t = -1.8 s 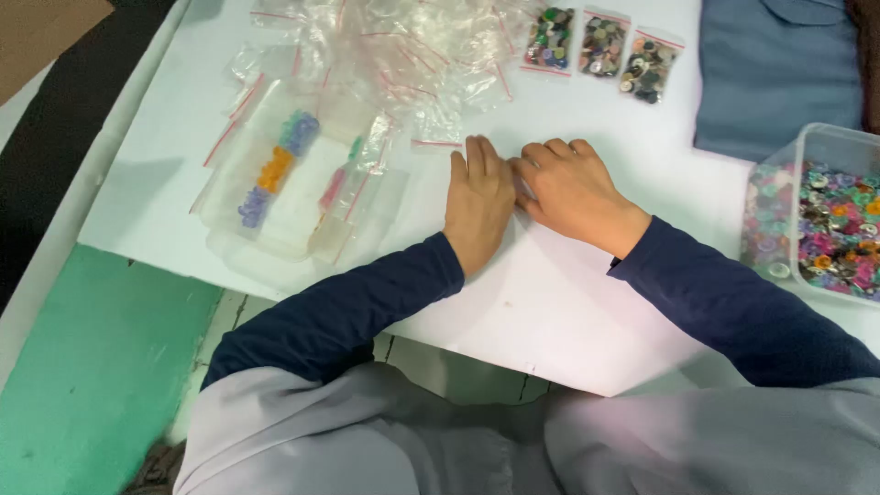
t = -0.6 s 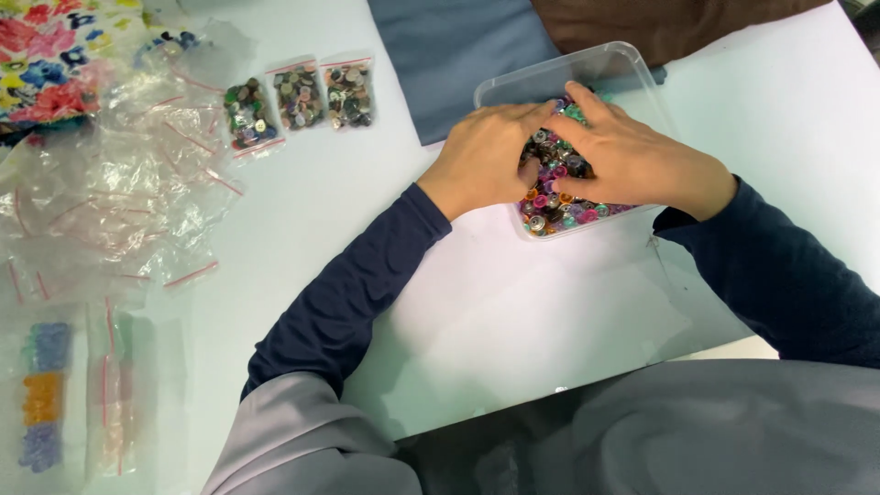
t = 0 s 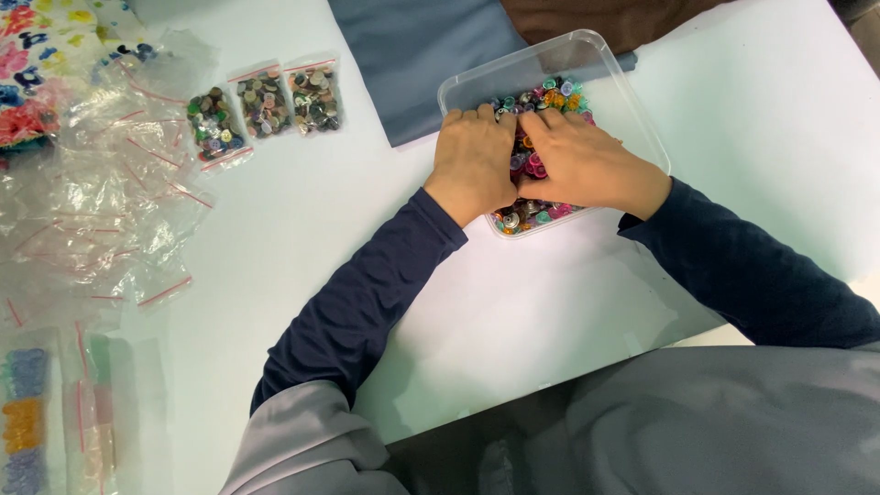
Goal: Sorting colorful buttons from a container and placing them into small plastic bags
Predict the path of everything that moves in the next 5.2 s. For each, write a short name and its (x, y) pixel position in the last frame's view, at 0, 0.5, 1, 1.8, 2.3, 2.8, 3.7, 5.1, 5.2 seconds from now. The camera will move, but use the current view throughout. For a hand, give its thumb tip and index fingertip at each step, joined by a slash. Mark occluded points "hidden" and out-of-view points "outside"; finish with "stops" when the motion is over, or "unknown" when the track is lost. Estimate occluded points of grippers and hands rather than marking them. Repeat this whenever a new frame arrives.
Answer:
pink button: hidden hidden hidden hidden hidden hidden hidden (483, 114) (459, 120)
handful of mixed buttons: hidden (541, 140) (557, 107) hidden hidden hidden hidden hidden hidden
handful of mixed buttons: hidden hidden hidden hidden (539, 140) (566, 104) hidden hidden hidden
left hand: (503, 183)/(503, 128) (510, 169)/(502, 155) (508, 152)/(527, 125) (529, 191)/(515, 134) (517, 163)/(512, 144) (565, 204)/(522, 137) (520, 154)/(526, 95) (480, 125)/(480, 110) (458, 131)/(460, 115)
right hand: (511, 194)/(531, 136) (543, 157)/(538, 130) (543, 114)/(533, 107) (518, 184)/(523, 124) (525, 155)/(533, 138) (545, 109)/(538, 98) (539, 123)/(515, 119) (491, 124)/(474, 120) (469, 127)/(455, 127)

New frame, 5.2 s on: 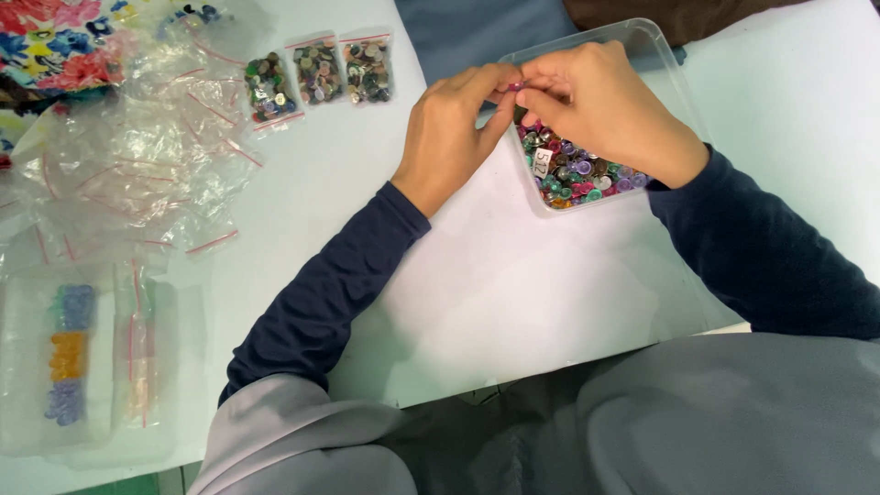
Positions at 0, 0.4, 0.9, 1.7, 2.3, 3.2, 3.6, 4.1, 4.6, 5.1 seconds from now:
pink button: (514, 85) (408, 149) (413, 165) (416, 168) stops
pink button: hidden hidden hidden hidden hidden hidden (573, 123) (566, 114) (498, 74) (358, 161)
handful of mixed buttons: hidden hidden hidden hidden hidden (585, 114) (580, 129) (588, 84) hidden hidden
left hand: (510, 97)/(514, 81) (406, 158)/(409, 150) (414, 174)/(416, 167) (468, 127)/(471, 96) (536, 144)/(546, 119) (552, 141)/(574, 109) (565, 127)/(580, 118) (567, 117)/(562, 114) (507, 82)/(507, 71) (361, 168)/(363, 156)
right hand: (523, 93)/(508, 93) (474, 154)/(463, 148) (460, 157)/(458, 159) (507, 111)/(488, 81) (552, 160)/(545, 127) (598, 123)/(621, 107) (581, 118)/(610, 117) (579, 97)/(571, 67) (538, 68)/(568, 107) (408, 160)/(394, 149)

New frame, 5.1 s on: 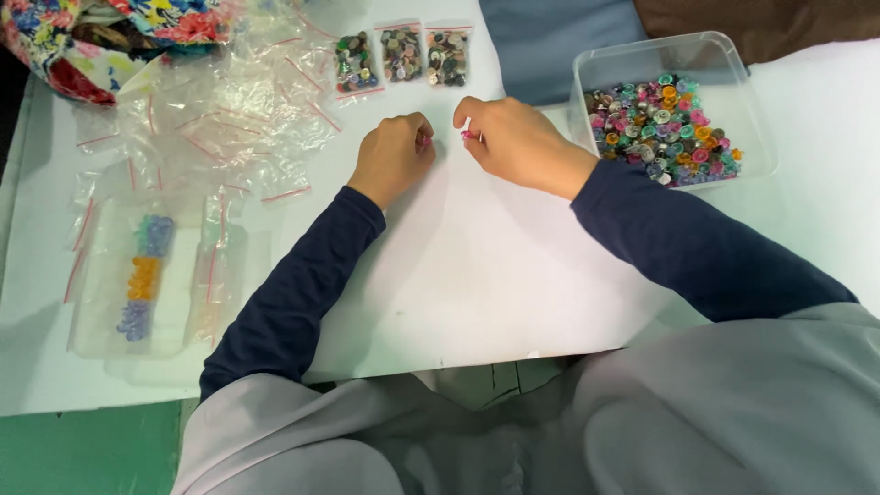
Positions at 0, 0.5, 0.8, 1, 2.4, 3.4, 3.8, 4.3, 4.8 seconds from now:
pink button: (425, 139) (408, 155) hidden hidden (402, 162) stops
pink button: (467, 135) (443, 166) (442, 168) (440, 168) (444, 156) stops
left hand: (424, 147)/(428, 136) (404, 161)/(413, 154) (406, 163)/(413, 155) (406, 164)/(410, 155) (601, 162)/(593, 140) (604, 114)/(639, 74) (623, 81)/(629, 69) (628, 81)/(634, 86) (624, 110)/(632, 91)
right hand: (474, 141)/(462, 129) (447, 166)/(444, 158) (446, 165)/(447, 158) (445, 167)/(447, 160) (592, 177)/(602, 108) (662, 79)/(645, 77) (642, 95)/(625, 87) (639, 90)/(623, 88) (639, 83)/(619, 87)

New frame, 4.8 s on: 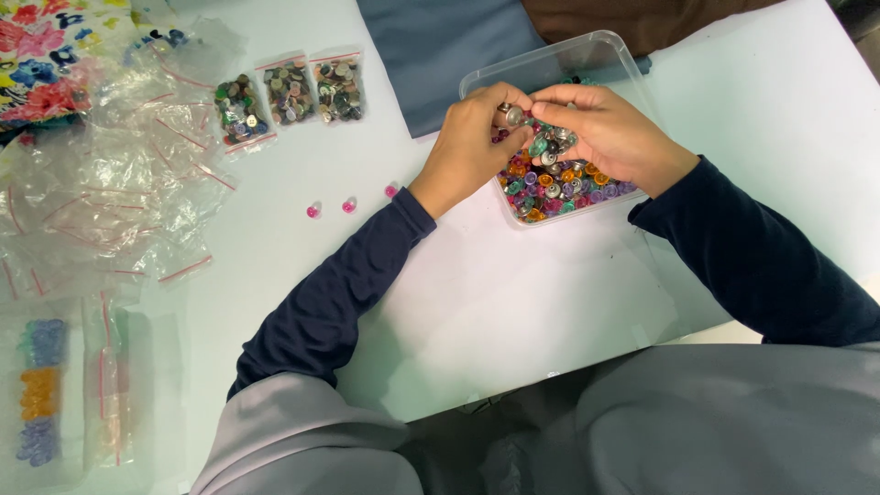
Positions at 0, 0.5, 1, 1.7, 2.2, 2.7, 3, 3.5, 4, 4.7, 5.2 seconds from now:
pink button: hidden hidden hidden (393, 158) (388, 195) stops
pink button: (534, 107) (533, 103) hidden hidden (436, 200) (422, 184) (420, 186) (422, 186) hidden hidden hidden
handful of mixed buttons: hidden hidden hidden hidden hidden hidden hidden hidden hidden (537, 140) (543, 122)
left hand: (525, 131)/(528, 112) (514, 114)/(522, 107) (532, 125)/(534, 95) (399, 161)/(400, 156) (395, 218)/(390, 194) (399, 202)/(399, 186) (399, 206)/(399, 184) (392, 207)/(394, 182) (487, 157)/(490, 125) (508, 171)/(515, 122) (510, 112)/(516, 115)
right hand: (531, 106)/(515, 109) (534, 100)/(520, 102) (541, 87)/(523, 85) (426, 175)/(440, 169) (439, 204)/(432, 194) (430, 199)/(419, 189) (428, 205)/(418, 191) (430, 200)/(419, 187) (513, 147)/(503, 120) (525, 153)/(523, 142) (553, 119)/(525, 105)

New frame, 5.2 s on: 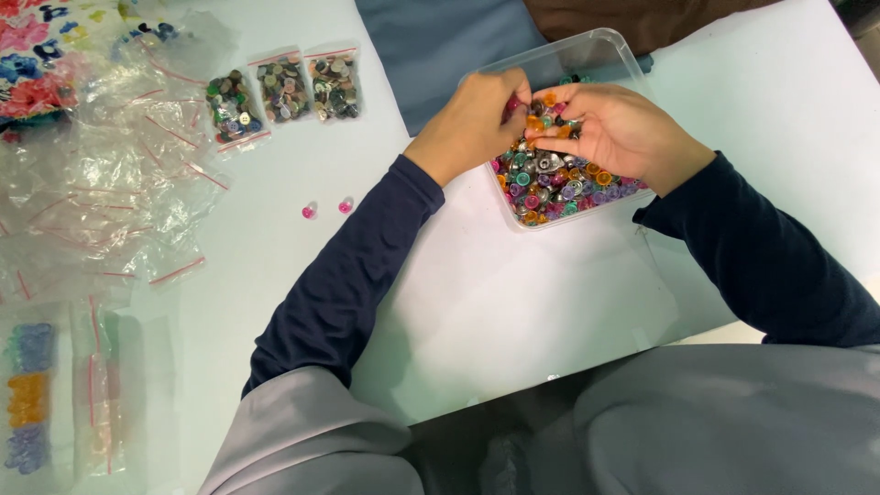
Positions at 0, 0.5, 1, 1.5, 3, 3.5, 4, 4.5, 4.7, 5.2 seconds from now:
pink button: hidden (543, 123) (528, 107) hidden (309, 204) (319, 208) (324, 210) (322, 212) (321, 210) hidden
left hand: (515, 109)/(522, 112) (534, 136)/(554, 108) (525, 118)/(529, 106) (483, 114)/(504, 113) (309, 226)/(304, 209) (318, 212)/(325, 201) (328, 213)/(334, 212) (325, 216)/(326, 203) (323, 214)/(327, 208) (328, 205)/(318, 167)
right hand: (560, 116)/(531, 101) (559, 114)/(528, 104) (562, 93)/(545, 83) (530, 137)/(515, 135) (368, 223)/(346, 202) (357, 218)/(345, 220) (359, 215)/(354, 210) (363, 215)/(357, 210) (364, 210)/(358, 205) (349, 200)/(336, 169)

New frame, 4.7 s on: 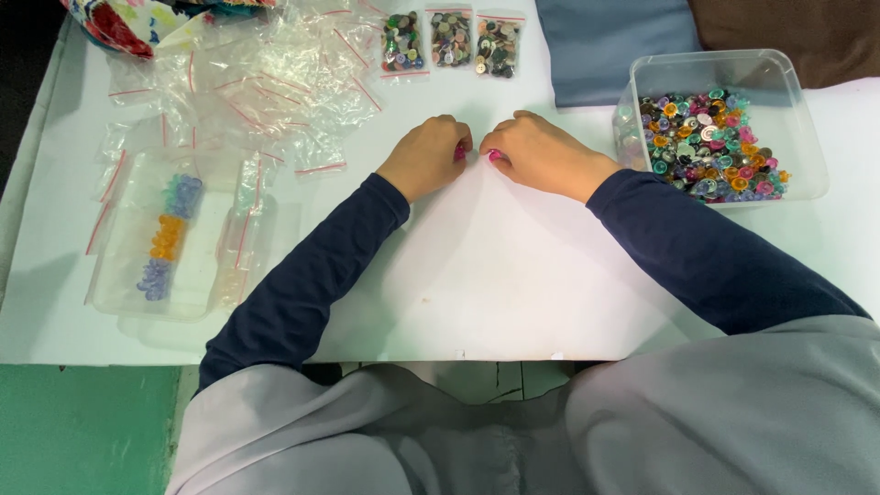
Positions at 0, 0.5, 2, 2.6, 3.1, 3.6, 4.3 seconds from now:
pink button: (459, 151) hidden (478, 141) stops
left hand: (457, 156)/(462, 152) (479, 143)/(480, 108) (659, 123)/(655, 117) (697, 100)/(695, 97) (686, 139)/(712, 112) (700, 139)/(701, 137) (701, 116)/(685, 128)
right hand: (496, 162)/(491, 156) (507, 140)/(501, 111) (678, 142)/(677, 127) (724, 115)/(728, 110) (725, 113)/(712, 102) (721, 107)/(713, 101) (721, 98)/(706, 96)

